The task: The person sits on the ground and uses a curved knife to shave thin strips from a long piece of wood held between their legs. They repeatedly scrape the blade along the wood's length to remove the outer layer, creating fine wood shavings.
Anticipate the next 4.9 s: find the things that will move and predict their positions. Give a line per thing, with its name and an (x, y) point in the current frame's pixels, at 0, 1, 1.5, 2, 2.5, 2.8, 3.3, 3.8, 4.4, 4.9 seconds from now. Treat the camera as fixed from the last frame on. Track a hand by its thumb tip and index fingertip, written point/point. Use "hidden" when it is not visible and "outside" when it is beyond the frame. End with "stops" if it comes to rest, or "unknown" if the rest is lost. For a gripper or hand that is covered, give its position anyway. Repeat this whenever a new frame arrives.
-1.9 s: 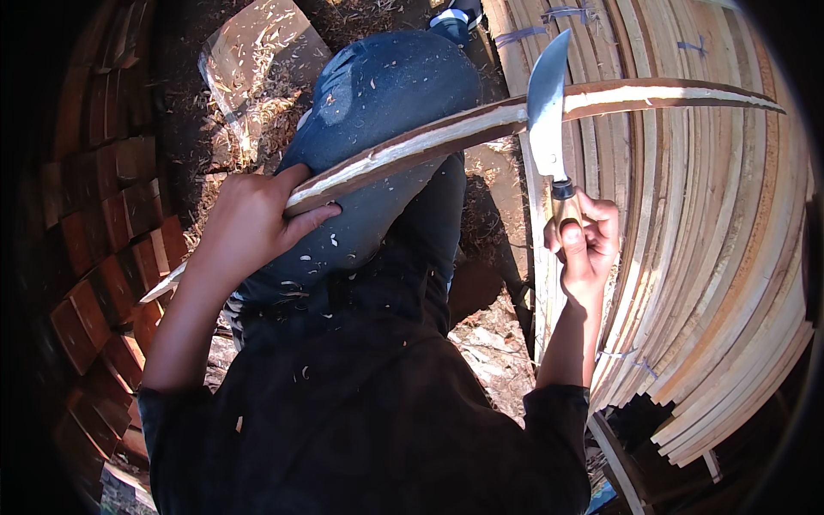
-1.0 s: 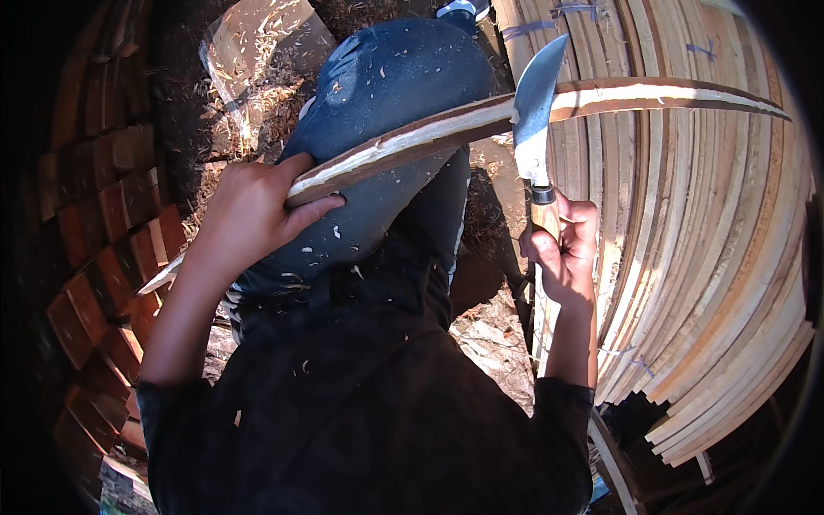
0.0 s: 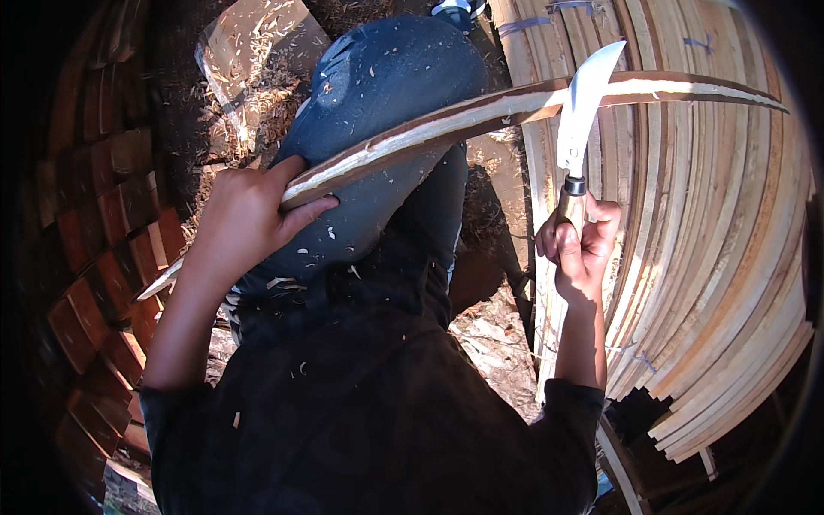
curved knife with wooden handle: (573, 139) (477, 168) (522, 151) (581, 140) (563, 137) (671, 142) (635, 133) (615, 133) (513, 142) (564, 140)
left hand: (324, 204)/(295, 178) (326, 206)/(299, 175) (329, 204)/(298, 179) (324, 206)/(295, 178) (330, 205)/(302, 176) (328, 206)/(299, 176) (329, 204)/(299, 178) (326, 208)/(300, 177) (327, 203)/(298, 167) (331, 201)/(304, 161)
right hand: (581, 227)/(602, 199) (558, 231)/(576, 195) (566, 233)/(589, 200) (583, 227)/(606, 199) (584, 227)/(604, 197) (598, 218)/(609, 191) (561, 219)/(578, 190) (552, 234)/(575, 199) (531, 223)/(549, 196) (546, 224)/(562, 196)

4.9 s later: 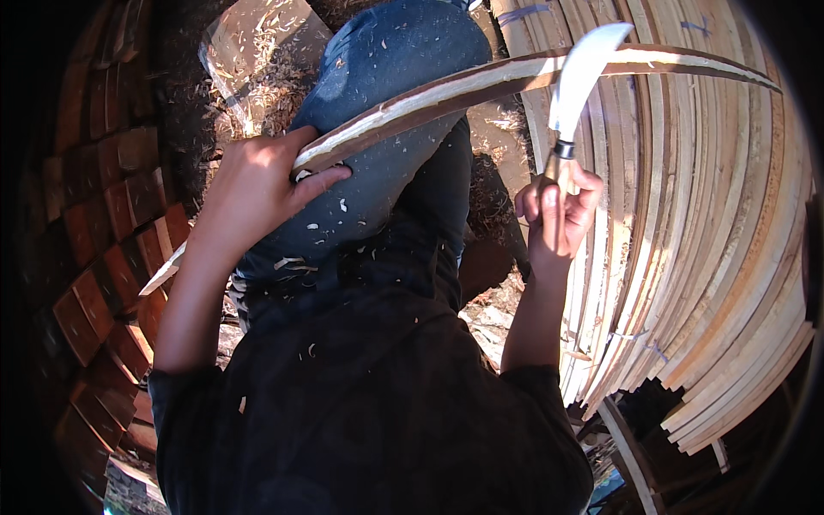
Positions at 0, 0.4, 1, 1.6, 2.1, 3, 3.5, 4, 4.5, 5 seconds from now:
curved knife with wooden handle: (565, 112) (455, 141) (538, 112) (562, 113) (569, 112) (632, 101) (638, 102) (531, 98) (552, 93) (658, 121)
long wooden stick with brown bark: (440, 95) (437, 102) (458, 99) (454, 100) (450, 99) (453, 89) (455, 91) (444, 87) (442, 91) (446, 97)
left hand: (337, 177)/(310, 140) (335, 177)/(309, 144) (334, 172)/(304, 154) (330, 172)/(303, 151) (335, 174)/(305, 153) (327, 173)/(301, 146) (338, 171)/(306, 151) stops
right hand: (552, 196)/(567, 168) (466, 230)/(477, 187) (502, 169)/(524, 145) (542, 158)/(565, 141) (550, 157)/(571, 142) (603, 138)/(611, 131) (605, 142)/(613, 133) (538, 151)/(559, 132) (547, 145)/(569, 130) (625, 147)/(621, 149)

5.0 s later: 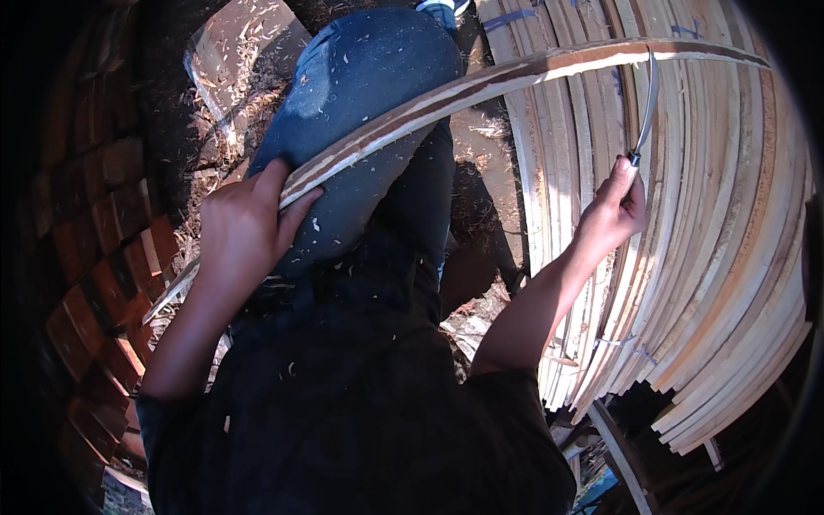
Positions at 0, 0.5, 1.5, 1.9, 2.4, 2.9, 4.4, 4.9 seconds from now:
curved knife with wooden handle: (645, 130) (434, 145) (476, 148) (463, 97) (481, 78) (430, 67) (486, 37) (431, 55)
long wooden stick with brown bark: (420, 112) (451, 84) (452, 57) (495, 57) (475, 43) (425, 50) (390, 56) (374, 59)
left hand: (312, 190)/(283, 174) (306, 192)/(280, 171) (307, 171)/(282, 178) (331, 139)/(316, 194) (335, 157)/(322, 204) (295, 152)/(288, 214) (298, 131)/(294, 203) (291, 134)/(287, 206)
right hand: (610, 158)/(606, 159) (403, 185)/(412, 188) (467, 181)/(459, 170) (474, 136)/(494, 147) (495, 101)/(519, 134) (440, 94)/(466, 129) (487, 68)/(521, 95) (458, 84)/(495, 109)

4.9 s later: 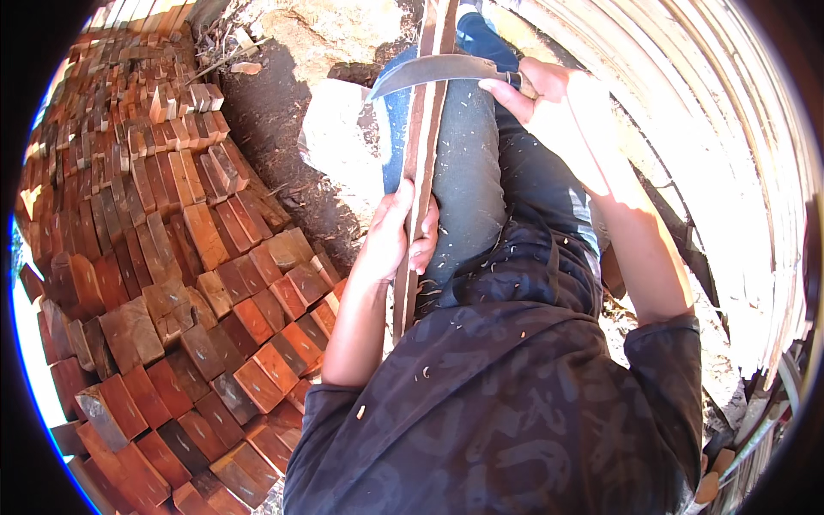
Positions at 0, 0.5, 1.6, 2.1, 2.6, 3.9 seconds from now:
curved knife with wooden handle: (463, 68) outside (479, 89) (517, 24) (495, 40) outside
long wooden stick with brown bark: (426, 97) (436, 82) (449, 91) (460, 80) (459, 87) (464, 75)
left hand: (401, 175)/(426, 228) (407, 183)/(432, 233) (440, 195)/(450, 225) (445, 202)/(452, 228) (446, 203)/(453, 224) (451, 194)/(455, 228)
right hand: (498, 77)/(542, 77) (593, 9)/(615, 31) (495, 106)/(542, 105) (529, 42)/(576, 56) (506, 56)/(558, 55) (535, 5)/(571, 21)

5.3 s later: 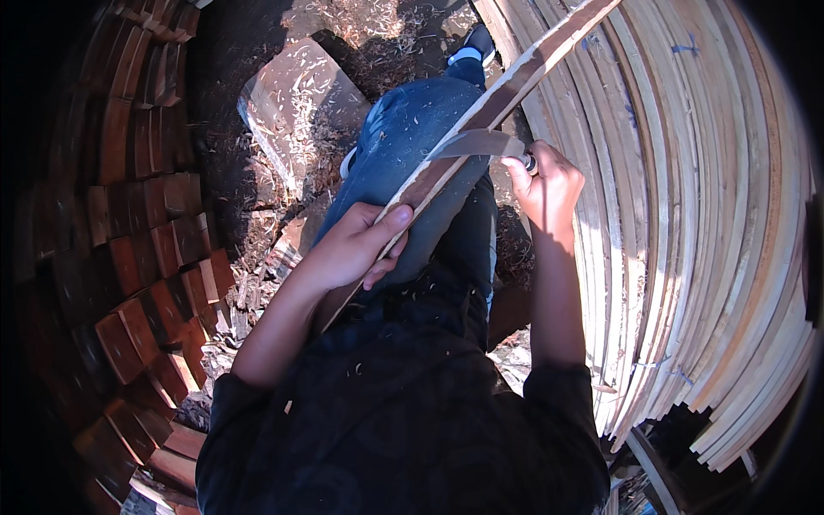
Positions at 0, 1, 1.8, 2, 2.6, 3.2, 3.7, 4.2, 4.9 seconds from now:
curved knife with wooden handle: (496, 144) (506, 156) (525, 136) (532, 140) (494, 147) (585, 185) (519, 147) (530, 124) (543, 113)
left hand: (408, 203)/(392, 254) (396, 204)/(379, 258) (413, 207)/(394, 258) (417, 211)/(400, 258) (413, 209)/(396, 257) (407, 210)/(390, 258) (409, 217)/(395, 254) stops
right hand: (499, 150)/(535, 162) (505, 175)/(522, 188) (522, 147)/(549, 155) (525, 148)/(548, 159) (498, 153)/(529, 163) (587, 198)/(576, 226) (519, 168)/(519, 201) (525, 144)/(557, 166) (535, 132)/(562, 152)

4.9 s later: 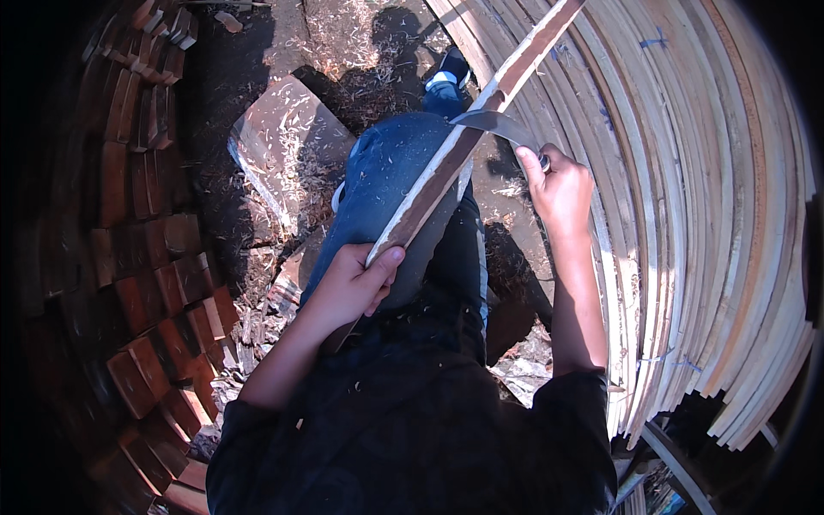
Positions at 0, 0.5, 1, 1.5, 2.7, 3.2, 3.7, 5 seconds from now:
curved knife with wooden handle: (512, 131) (472, 140) (503, 116) (649, 122) (515, 155) (528, 220) (469, 191) (469, 145)
long wooden stick with brown bark: (451, 157) (448, 164) (451, 159) (457, 166) (443, 194) (437, 202) (419, 205) (417, 184)
left hand: (399, 249)/(386, 282) (395, 255)/(384, 286) (396, 255)/(385, 285) (386, 275)/(375, 301) (365, 296)/(361, 332) (352, 293)/(350, 332) (344, 287)/(343, 330) (340, 291)/(341, 332)
right hand: (506, 152)/(536, 166) (489, 151)/(531, 164) (510, 136)/(547, 149) (647, 135)/(645, 170) (534, 174)/(554, 191) (524, 221)/(524, 237) (476, 205)/(522, 218) (482, 169)/(518, 183)

